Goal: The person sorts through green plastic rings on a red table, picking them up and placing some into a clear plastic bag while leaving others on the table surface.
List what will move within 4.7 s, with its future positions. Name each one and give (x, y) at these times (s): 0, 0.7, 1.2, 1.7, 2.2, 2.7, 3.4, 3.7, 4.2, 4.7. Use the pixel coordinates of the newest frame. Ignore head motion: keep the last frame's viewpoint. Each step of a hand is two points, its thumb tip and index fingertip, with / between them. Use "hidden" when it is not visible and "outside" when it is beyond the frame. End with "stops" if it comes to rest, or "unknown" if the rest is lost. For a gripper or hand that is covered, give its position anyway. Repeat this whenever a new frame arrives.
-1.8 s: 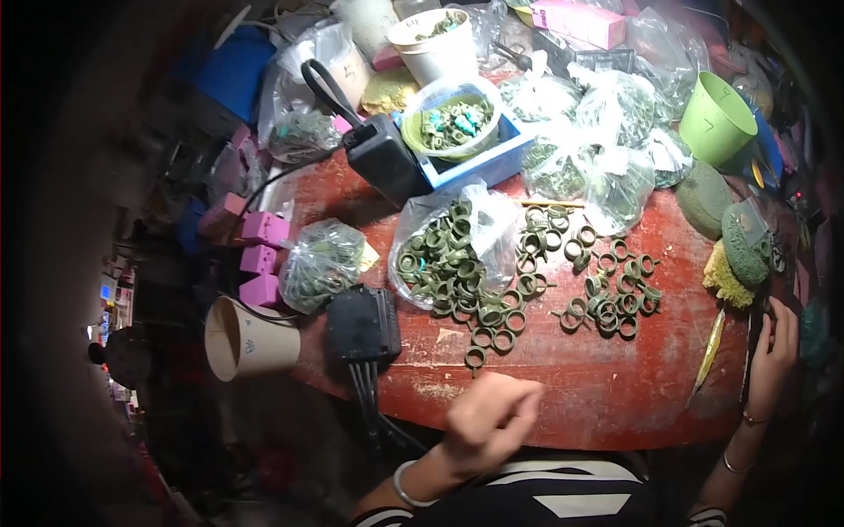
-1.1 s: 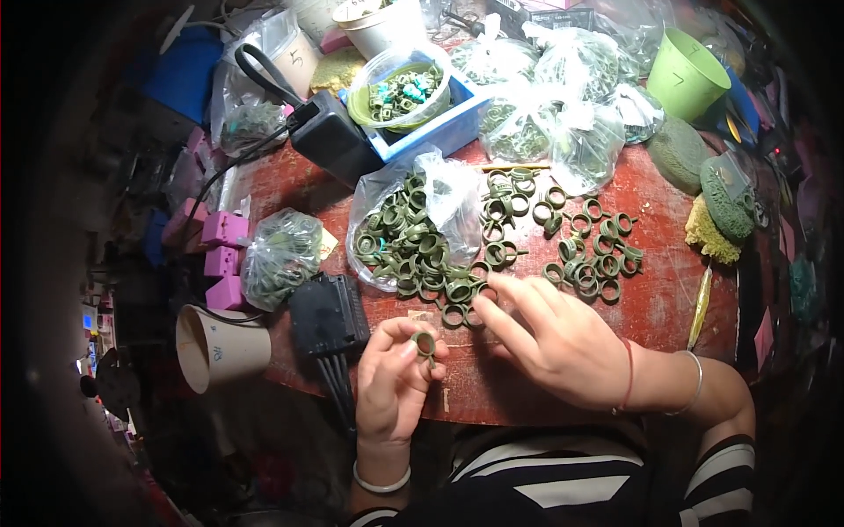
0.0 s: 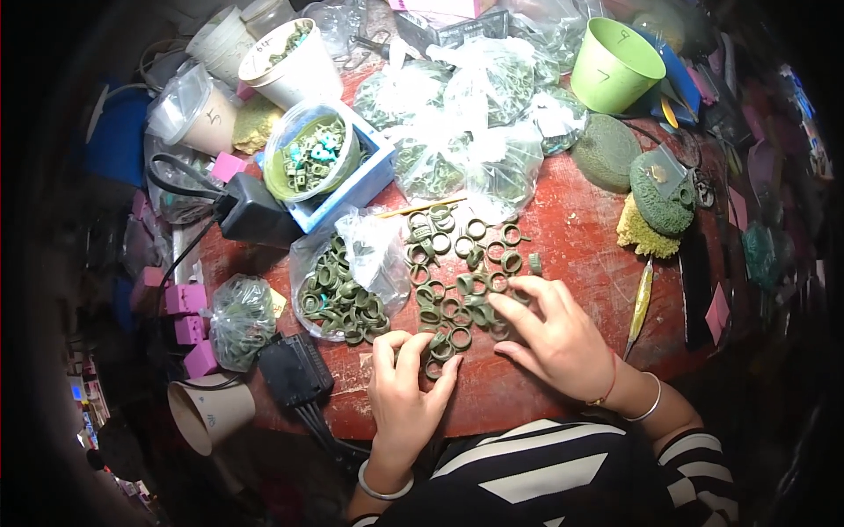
large handful of green plastic rings: (455, 336) (469, 329) (474, 336) (472, 349) (463, 349) (452, 357) (421, 368) (419, 370) (396, 358) (428, 341)
left hand: (451, 360)/(427, 334) (442, 347)/(443, 319) (439, 336)/(456, 321) (432, 336)/(462, 329) (430, 333)/(462, 328) (419, 339)/(448, 349) (403, 346)/(426, 351) (404, 353)/(422, 349) (402, 336)/(407, 318) (436, 322)/(434, 294)
right hand: (507, 350)/(498, 296) (497, 334)/(484, 308) (502, 345)/(488, 320) (501, 364)/(490, 321) (504, 374)/(494, 332) (515, 323)/(511, 293) (487, 282)/(486, 265) (518, 288)/(520, 274) (502, 301)/(504, 230) (478, 327)/(466, 279)

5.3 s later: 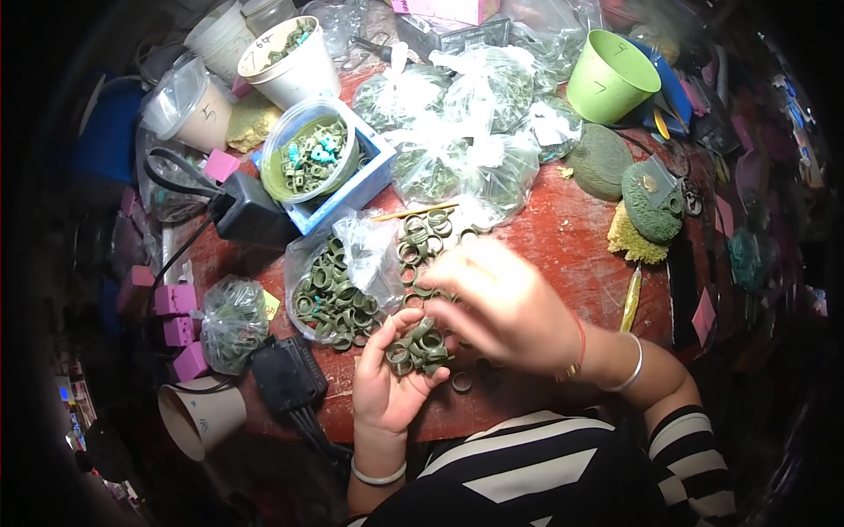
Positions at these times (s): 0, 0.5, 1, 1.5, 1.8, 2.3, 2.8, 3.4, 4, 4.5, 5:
large handful of green plastic rings: (418, 350) (426, 343) (428, 342) (427, 343) (436, 342) (442, 351) (443, 347) (437, 347) (374, 364) (320, 343) (334, 329)
left hand: (380, 325)/(412, 313) (386, 321)/(425, 299) (393, 321)/(433, 296) (393, 326)/(426, 299) (406, 325)/(439, 299) (414, 328)/(449, 306) (415, 337)/(441, 302) (401, 342)/(427, 304) (335, 357)/(358, 317) (282, 347)/(298, 304) (297, 336)/(315, 295)
right hand: (441, 311)/(430, 280) (457, 306)/(440, 261) (501, 290)/(490, 267) (499, 292)/(496, 280) (490, 317)/(477, 282) (482, 361)/(451, 318) (503, 360)/(466, 333) (505, 346)/(498, 314) (461, 332)/(454, 295) (417, 291)/(423, 270) (420, 306)/(421, 260)

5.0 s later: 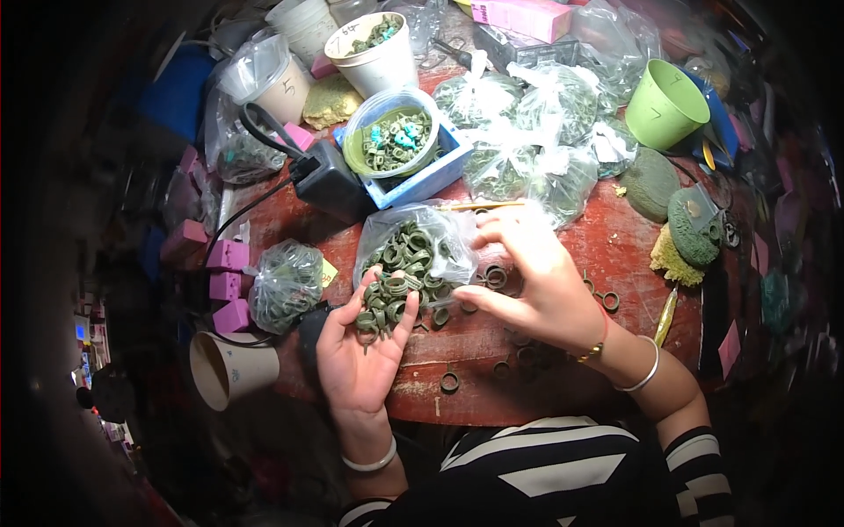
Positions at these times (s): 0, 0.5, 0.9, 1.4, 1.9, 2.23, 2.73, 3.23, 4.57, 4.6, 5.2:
open clear plastic bag of green rings: (417, 256) (419, 245) (437, 245) (447, 256) (440, 261) (434, 249) (387, 244) (386, 262) stops
large handful of green plastic rings: (385, 304) (399, 298) (430, 265) hidden hidden hidden hidden hidden hidden hidden hidden
left hand: (349, 306)/(371, 270) (368, 292)/(396, 258) (404, 281)/(415, 234) (409, 274)/(417, 244) (390, 307)/(377, 280) (367, 290)/(351, 263) (284, 288)/(263, 252) (359, 331)/(343, 314) (500, 328)/(486, 286) (502, 327)/(489, 285) (453, 308)/(483, 291)
right hand: (473, 291)/(480, 249) (480, 257)/(484, 240) (497, 266)/(504, 262) (501, 263)/(507, 259) (508, 249)/(514, 250) (497, 241)/(504, 240) (489, 206)/(492, 203) (495, 236)/(495, 224) (509, 323)/(494, 277) (510, 321)/(496, 278) (500, 365)/(475, 332)

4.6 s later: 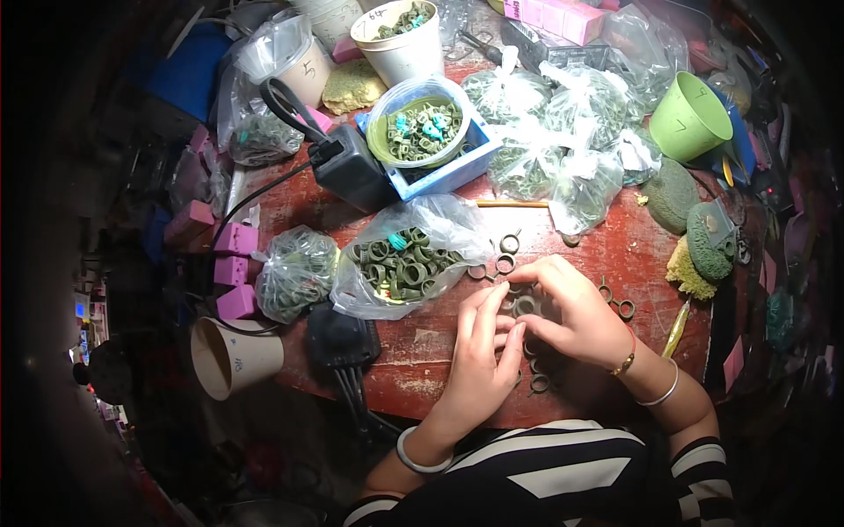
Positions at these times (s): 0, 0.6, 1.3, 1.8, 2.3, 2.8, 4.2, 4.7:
green plastic ring: hidden hidden hidden hidden hidden hidden (503, 348) (718, 310)
left hand: (518, 328)/(508, 284) (470, 305)/(501, 290) (458, 323)/(484, 316) (465, 330)/(469, 309) (487, 341)/(477, 313) (450, 341)/(447, 333) (479, 351)/(482, 340) (481, 333)/(479, 336)
right hand: (527, 322)/(516, 277) (515, 367)/(493, 332) (401, 289)/(378, 273) (441, 275)/(422, 257) (406, 265)/(405, 255) (410, 279)/(407, 267) (515, 352)/(511, 338) (710, 311)/(715, 305)

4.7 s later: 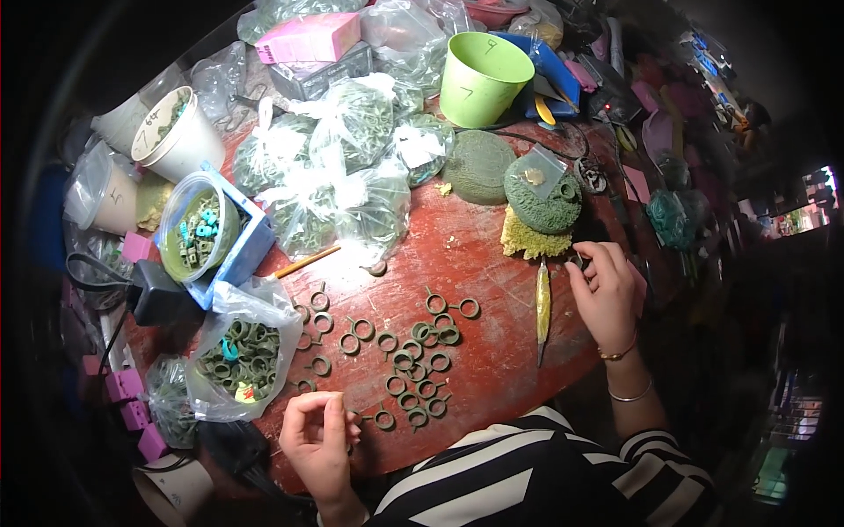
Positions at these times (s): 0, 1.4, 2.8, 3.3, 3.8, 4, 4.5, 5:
small bunch of green plastic rings: hidden (381, 326) (374, 339) (360, 340) (362, 335) (364, 336) (348, 348) (368, 342)
left hand: (333, 396)/(333, 398) (369, 331)/(371, 306) (367, 346)/(357, 324) (335, 330)/(358, 317) (381, 340)/(362, 311) (385, 342)/(364, 311) (332, 337)/(335, 329) (386, 337)/(381, 320)
right hand: (576, 260)/(578, 251) (437, 315)/(431, 290) (409, 304)/(404, 289) (411, 334)/(403, 299) (430, 337)/(416, 302) (430, 336)/(426, 318) (411, 334)/(397, 315) (412, 334)/(393, 304)

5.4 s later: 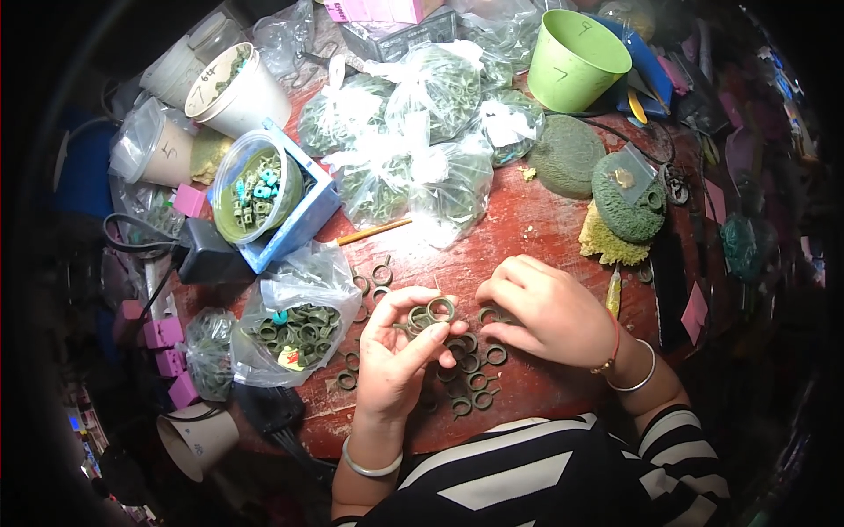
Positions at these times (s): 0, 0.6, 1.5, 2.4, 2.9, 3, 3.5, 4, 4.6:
small bunch of green plastic rings: (427, 316) (422, 319) (434, 330) (433, 334) (430, 331) (424, 331) (419, 333) (397, 330) (417, 327)
left hand: (440, 326)/(429, 293) (424, 330)/(417, 300) (418, 316)/(425, 306) (434, 317)/(449, 306) (464, 337)/(451, 299) (462, 335)/(443, 300) (458, 336)/(440, 300) (423, 318)/(415, 312) (441, 319)/(435, 303)
right hand: (492, 322)/(488, 293) (493, 324)/(476, 284) (513, 327)/(527, 297) (484, 340)/(471, 297) (482, 324)/(473, 298) (482, 312)/(476, 291) (475, 320)/(461, 305) (482, 315)/(472, 289) (483, 313)/(484, 300)

